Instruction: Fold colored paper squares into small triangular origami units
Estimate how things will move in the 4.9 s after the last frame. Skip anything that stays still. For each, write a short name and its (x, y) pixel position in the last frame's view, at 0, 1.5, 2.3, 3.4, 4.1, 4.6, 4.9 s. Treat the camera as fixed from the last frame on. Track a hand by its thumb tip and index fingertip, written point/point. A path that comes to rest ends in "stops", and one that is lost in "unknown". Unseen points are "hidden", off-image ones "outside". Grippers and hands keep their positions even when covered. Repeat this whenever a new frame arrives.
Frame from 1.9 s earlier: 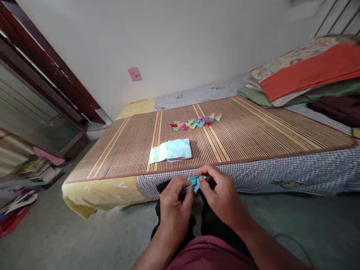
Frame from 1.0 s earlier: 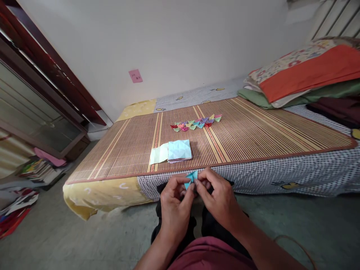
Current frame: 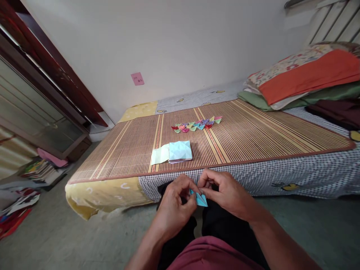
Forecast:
small blue origami piece: (200, 199) (194, 182) (194, 181) (195, 183) (195, 181) (197, 184) (199, 186)
left hand: (195, 194)/(201, 197) (190, 183)/(194, 187) (189, 183)/(195, 186) (192, 180)/(195, 186) (193, 181)/(197, 186) (192, 184)/(199, 188) (194, 185)/(200, 189)
right hand: (196, 188)/(201, 192) (205, 180)/(197, 184) (203, 185)/(198, 189) (202, 185)/(197, 187) (201, 177)/(199, 186) (202, 176)/(201, 186) (203, 177)/(202, 186)

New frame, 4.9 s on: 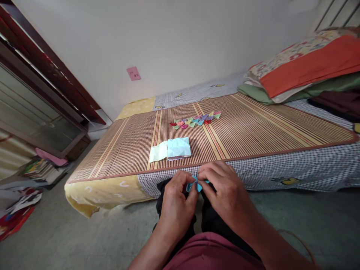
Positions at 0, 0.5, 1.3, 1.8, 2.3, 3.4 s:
small blue origami piece: (197, 184) (196, 184) (194, 183) (194, 182) (195, 180) (197, 171)
left hand: (193, 184)/(199, 188) (190, 187)/(192, 179) (190, 183)/(188, 184) (193, 181)/(190, 184) (193, 182)/(189, 182) (195, 178)/(188, 170)
right hand: (201, 176)/(201, 185) (206, 180)/(205, 188) (206, 180)/(200, 179) (202, 180)/(201, 187) (204, 179)/(202, 183) (208, 169)/(206, 173)

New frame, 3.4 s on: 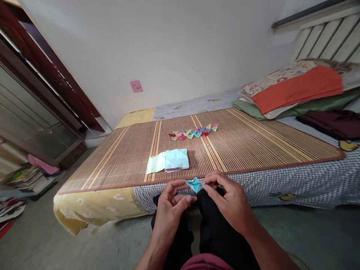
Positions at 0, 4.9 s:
small blue origami piece: (195, 184) (177, 141)
pale green paper square: (156, 163) (195, 210)
left hand: (193, 193)/(186, 184) (186, 209)/(190, 206)
right hand: (205, 183)/(204, 187) (208, 206)/(198, 203)

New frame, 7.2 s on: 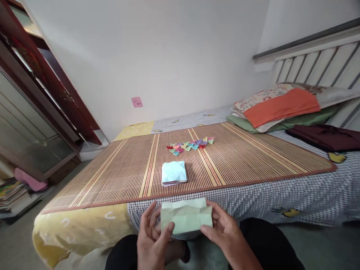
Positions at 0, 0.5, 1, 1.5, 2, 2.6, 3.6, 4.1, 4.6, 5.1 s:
pale green paper square: (186, 215) (192, 223) (184, 218) (182, 215) (183, 218) (175, 214) (199, 260) (187, 225) (187, 218) (189, 222)
left hand: (171, 219)/(155, 203) (177, 214)/(170, 204) (186, 216)/(189, 245) (189, 218)/(195, 242) (193, 225)/(195, 247) (185, 220)/(188, 236) (193, 232)/(196, 245) (179, 220)/(181, 236) (185, 225)/(186, 234) (190, 228)/(194, 234)
right hand: (202, 222)/(199, 201) (199, 222)/(197, 227) (200, 213)/(193, 212) (207, 229)/(200, 233) (198, 221)/(207, 235) (208, 214)/(206, 212) (205, 227)/(202, 229) (206, 233)/(193, 237) (202, 232)/(202, 242) (198, 226)/(205, 241)

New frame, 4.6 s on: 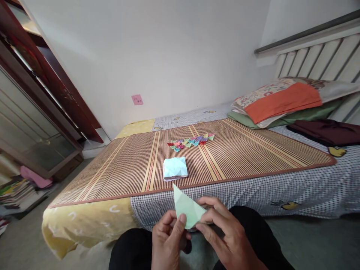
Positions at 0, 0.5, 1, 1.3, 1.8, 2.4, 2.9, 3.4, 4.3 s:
pale green paper square: (187, 208) (189, 212) (185, 210) (186, 209) (181, 210) (194, 232) (192, 225) (197, 215) (195, 220)
left hand: (186, 214)/(186, 223) (190, 217)/(194, 223) (185, 212)/(187, 218) (187, 212)/(189, 216) (182, 212)/(187, 221) (190, 230)/(198, 240) (187, 223)/(187, 231) (191, 215)/(190, 208) (181, 202)/(188, 222)
right hand: (201, 220)/(202, 229) (198, 215)/(205, 229) (209, 202)/(208, 203) (197, 213)/(204, 229) (211, 204)/(219, 223) (190, 214)/(192, 226) (192, 221)/(191, 225) (192, 216)/(193, 216) (198, 209)/(193, 213)

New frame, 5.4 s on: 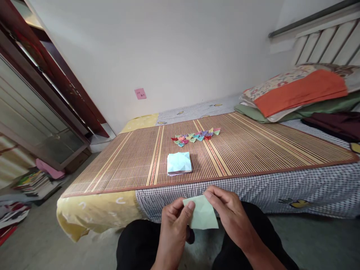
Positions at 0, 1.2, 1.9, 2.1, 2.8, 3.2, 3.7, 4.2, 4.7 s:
pale green paper square: (201, 212) (194, 207) (192, 201) (185, 200) (185, 204) (183, 204) (184, 205) (186, 212) (193, 221)
left hand: (193, 200)/(195, 213) (184, 195)/(183, 206) (190, 198)/(190, 195) (187, 195)/(187, 193) (190, 197)/(192, 200) (188, 198)/(190, 205) (187, 198)/(188, 202) (191, 204)/(189, 213) (198, 209)/(198, 221)
right hand: (205, 191)/(215, 208) (194, 205)/(203, 213) (196, 197)/(205, 214) (207, 192)/(200, 203) (199, 200)/(200, 205) (191, 207)/(197, 206) (192, 206)/(206, 222) (190, 211)/(197, 219) (194, 207)/(201, 219)

